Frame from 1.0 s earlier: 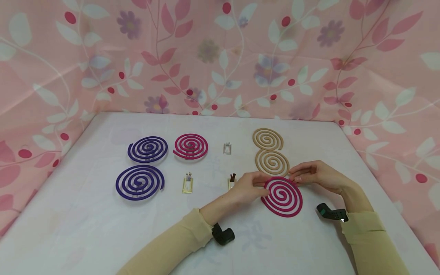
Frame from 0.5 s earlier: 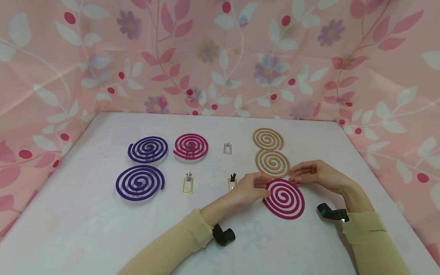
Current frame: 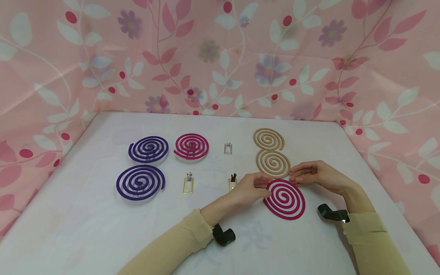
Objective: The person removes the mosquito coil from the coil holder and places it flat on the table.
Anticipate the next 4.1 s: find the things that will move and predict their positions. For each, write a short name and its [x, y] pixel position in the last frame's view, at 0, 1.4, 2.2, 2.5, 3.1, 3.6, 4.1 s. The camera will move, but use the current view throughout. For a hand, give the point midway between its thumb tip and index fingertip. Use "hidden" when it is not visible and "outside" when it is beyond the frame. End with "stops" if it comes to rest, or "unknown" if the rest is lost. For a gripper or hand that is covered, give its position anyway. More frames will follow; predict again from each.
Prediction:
left hand: [272, 188] [202, 148] [169, 135] [171, 138] [175, 142] [176, 144] [177, 147]
right hand: [294, 176] [253, 135] [216, 124] [213, 128] [207, 139] [203, 147] [202, 149]

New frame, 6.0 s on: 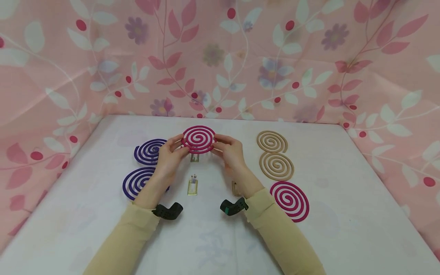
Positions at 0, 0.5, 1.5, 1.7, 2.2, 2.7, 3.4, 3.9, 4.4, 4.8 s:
magenta mosquito coil: [199, 139] [227, 132] [284, 129] [292, 124] [303, 125] [308, 133] [311, 141] [308, 145] [308, 145] [304, 144]
left hand: [183, 141] [208, 131] [265, 129] [275, 126] [284, 126] [289, 136] [291, 143] [289, 149] stops
right hand: [212, 138] [243, 131] [300, 127] [309, 122] [318, 124] [323, 131] [325, 139] [322, 140] stops

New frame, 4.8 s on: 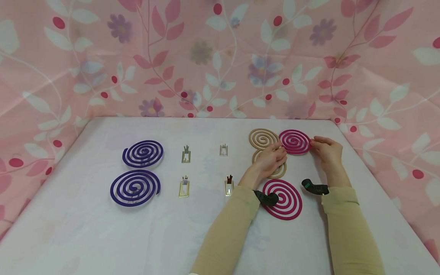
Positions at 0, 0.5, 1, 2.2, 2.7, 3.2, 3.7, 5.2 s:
right hand: [312, 138] [312, 140] [312, 140] [300, 118] [253, 127] [201, 139] [161, 151] [149, 186]

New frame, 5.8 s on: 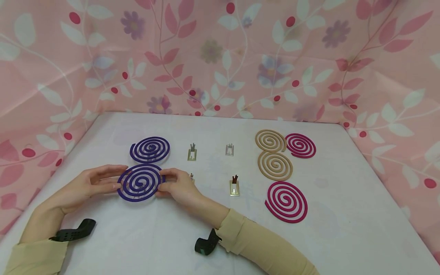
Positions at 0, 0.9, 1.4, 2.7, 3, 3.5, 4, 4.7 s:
purple mosquito coil: [140, 183] [141, 178] [144, 174] [208, 150] [226, 149] [248, 144] [269, 141] [299, 139]
left hand: [119, 177] [117, 174] [120, 171] [185, 147] [202, 145] [226, 139] [249, 137] [280, 136]
right hand: [155, 182] [159, 172] [163, 167] [229, 145] [246, 143] [268, 139] [290, 137] [320, 137]

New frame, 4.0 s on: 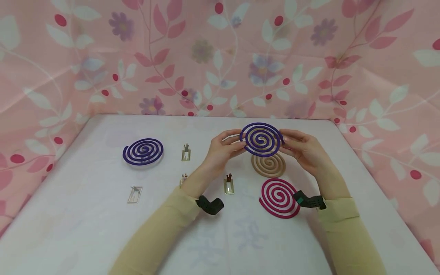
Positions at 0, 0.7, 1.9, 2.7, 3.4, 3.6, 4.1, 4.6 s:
purple mosquito coil: [261, 139] [291, 137] [300, 158] [302, 165] [306, 168] stops
left hand: [242, 136] [273, 134] [285, 156] [288, 163] [293, 168] stops
right hand: [282, 135] [311, 134] [319, 154] [320, 162] [321, 164] [321, 161] [319, 157] [320, 157]

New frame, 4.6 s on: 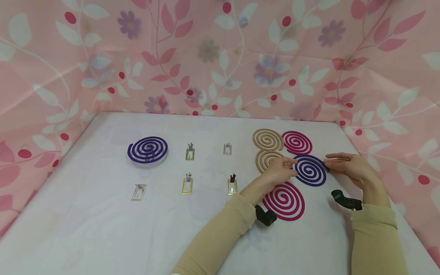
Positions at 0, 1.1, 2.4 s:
left hand: [297, 169] [297, 166] [260, 159]
right hand: [325, 159] [324, 156] [287, 133]

